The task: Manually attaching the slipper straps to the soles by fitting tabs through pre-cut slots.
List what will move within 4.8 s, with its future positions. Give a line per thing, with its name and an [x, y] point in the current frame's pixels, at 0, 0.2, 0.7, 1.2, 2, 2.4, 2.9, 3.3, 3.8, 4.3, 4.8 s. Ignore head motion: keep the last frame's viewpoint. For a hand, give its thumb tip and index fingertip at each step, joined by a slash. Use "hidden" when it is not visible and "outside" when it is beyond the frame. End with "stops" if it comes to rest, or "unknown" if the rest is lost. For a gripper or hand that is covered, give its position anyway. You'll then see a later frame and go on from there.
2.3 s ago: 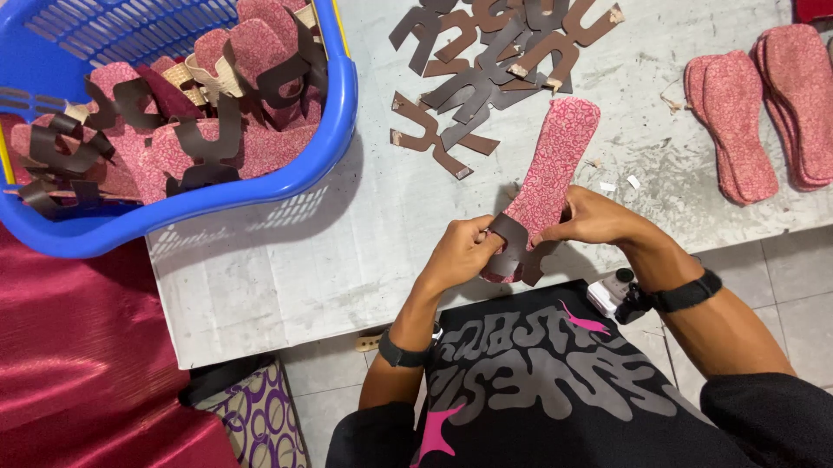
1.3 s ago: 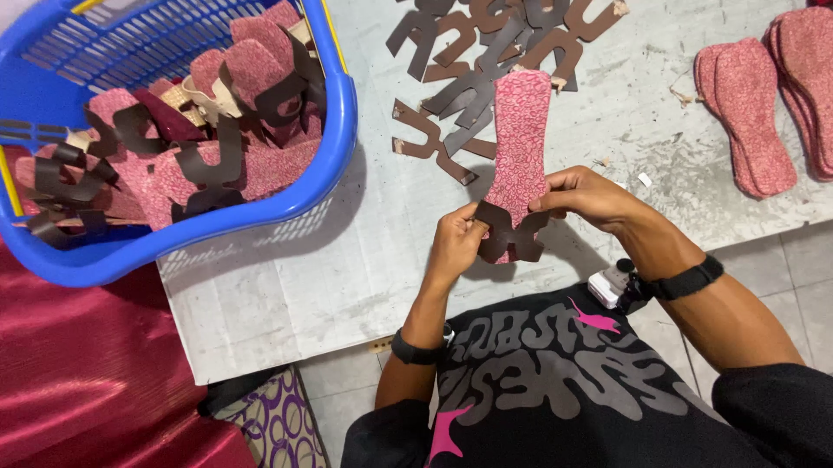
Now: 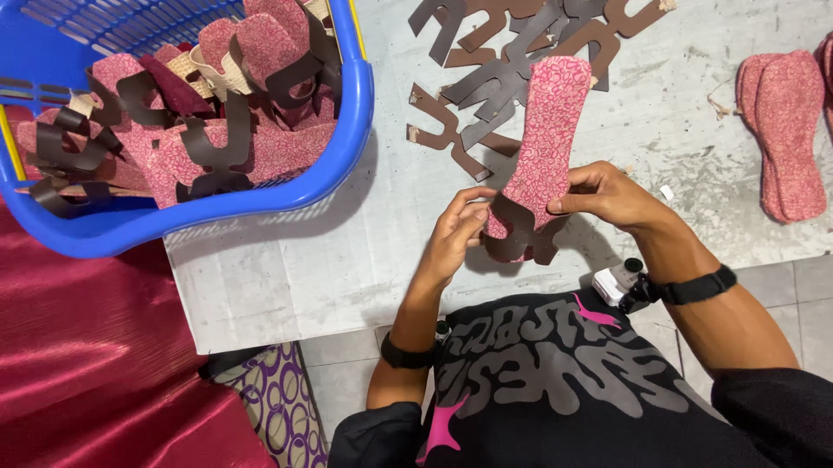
pink patterned slipper sole with brown strap: [541, 161] [549, 158] [563, 161] [593, 177] [576, 172] [583, 202] [593, 211] [591, 211] [595, 207] [599, 200] [592, 202]
left hand: [480, 209]/[492, 194] [482, 220]/[483, 190] [494, 243]/[478, 202] [507, 242]/[508, 234] [502, 221]/[501, 204] [506, 220]/[508, 218] [513, 214]/[515, 209] [517, 213]/[516, 200] [516, 213]/[520, 205] [513, 209]/[517, 194] [503, 227]/[517, 211]
right hand: [555, 208]/[543, 202] [558, 207]/[546, 201] [566, 212]/[555, 207] [592, 224]/[579, 214] [561, 216]/[554, 216] [557, 236]/[548, 224] [551, 242]/[545, 220] [551, 243]/[543, 225] [555, 238]/[546, 224] [553, 228]/[545, 210] [553, 234]/[546, 219]

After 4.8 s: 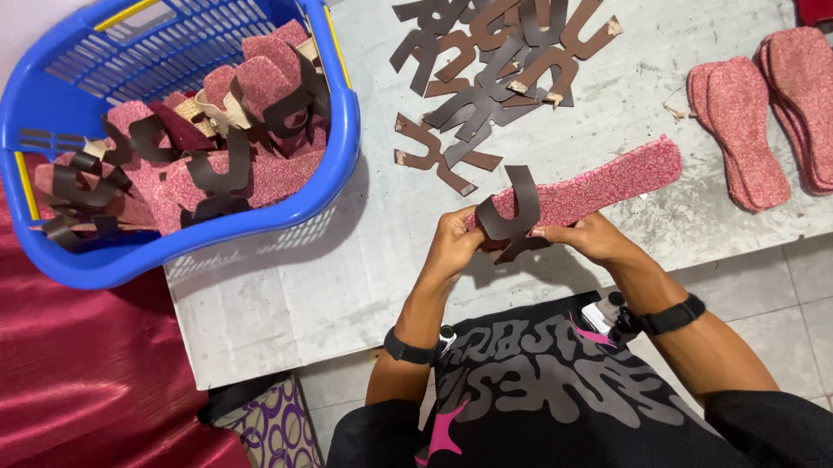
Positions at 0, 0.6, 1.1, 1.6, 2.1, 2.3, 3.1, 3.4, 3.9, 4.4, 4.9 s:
pink patterned slipper sole with brown strap: [570, 199] [567, 193] [561, 201] [560, 237] [557, 242] [561, 245] [546, 247] [542, 251] [522, 242] [524, 234] [520, 236]
left hand: [493, 228]/[504, 213] [495, 225]/[504, 215] [483, 226]/[499, 211] [495, 235]/[507, 229] [496, 239]/[503, 238] [500, 239]/[505, 240] [495, 243]/[503, 231] [489, 247]/[502, 230] [479, 241]/[486, 227] stops
right hand: [540, 233]/[532, 220] [547, 234]/[529, 213] [563, 242]/[562, 252] [554, 245]/[528, 208] [554, 227]/[535, 205] [555, 226]/[536, 211] [550, 224]/[543, 231] [543, 229]/[531, 217] [528, 222]/[517, 209] [527, 213]/[522, 211] [522, 226]/[517, 221]

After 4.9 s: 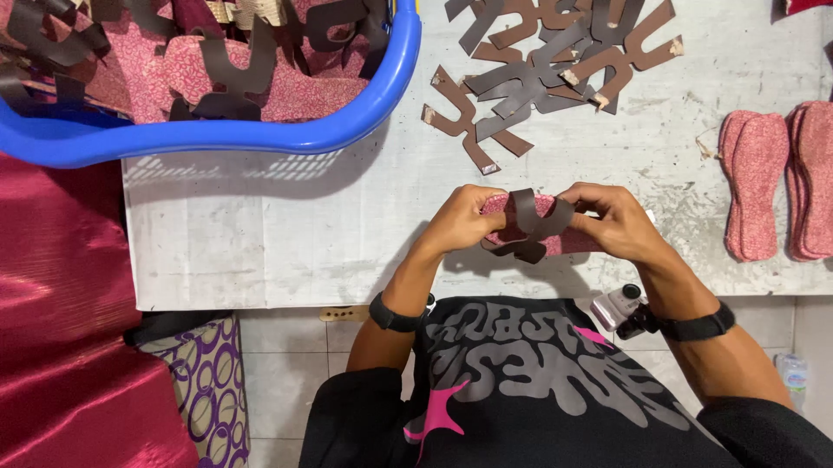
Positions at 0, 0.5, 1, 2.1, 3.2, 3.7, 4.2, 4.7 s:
pink patterned slipper sole with brown strap: [554, 227] [552, 230] [565, 236] [651, 283] [764, 275] [767, 267] [758, 254] [684, 251]
left hand: [509, 219]/[518, 208] [512, 222]/[520, 211] [527, 217]/[529, 211] [628, 252]/[629, 248] [735, 230]/[734, 224] [747, 212]/[746, 209] [734, 198]/[732, 196] [641, 204]/[643, 202]
right hand: [559, 218]/[553, 211] [557, 222]/[549, 217] [567, 222]/[560, 220] [646, 264]/[651, 270] [751, 250]/[744, 254] [756, 245]/[734, 240] [746, 227]/[723, 225] [680, 236]/[664, 227]

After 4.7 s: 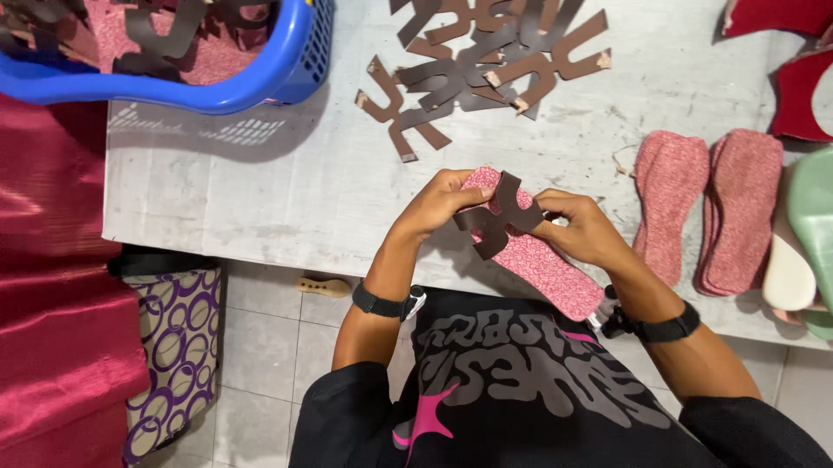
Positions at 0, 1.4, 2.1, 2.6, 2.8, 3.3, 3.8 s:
pink patterned slipper sole with brown strap: [528, 243] [372, 177] [362, 174] [350, 176] [352, 179] [355, 187] [349, 189]
left hand: [490, 192]/[500, 193] [320, 146]/[331, 130] [324, 135]/[327, 124] [311, 130]/[317, 127] [320, 132]/[325, 130] [328, 139]/[331, 129] [337, 150]/[337, 139]
right hand: [526, 228]/[517, 219] [401, 159]/[392, 161] [388, 154]/[378, 159] [375, 154]/[364, 155] [372, 160]/[362, 162] [373, 170]/[367, 176] [352, 167]/[352, 174]

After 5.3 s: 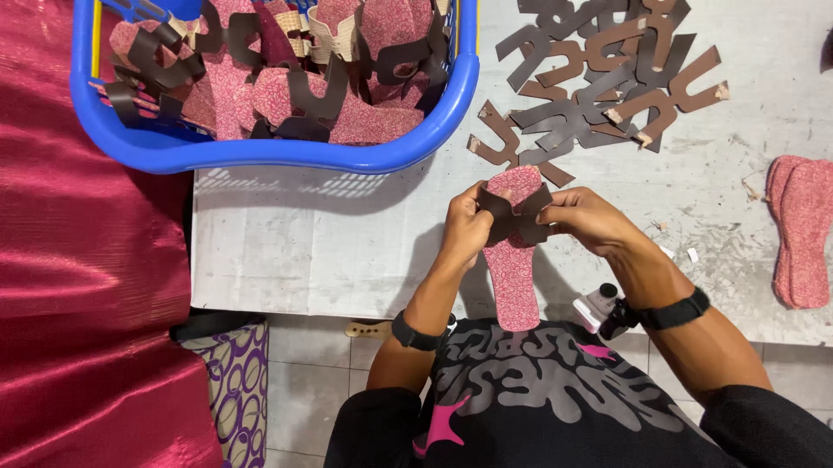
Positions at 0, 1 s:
pink patterned slipper sole with brown strap: [512, 247] [417, 153]
left hand: [507, 197]/[506, 199] [348, 114]/[379, 100]
right hand: [541, 216]/[531, 216] [453, 107]/[434, 106]

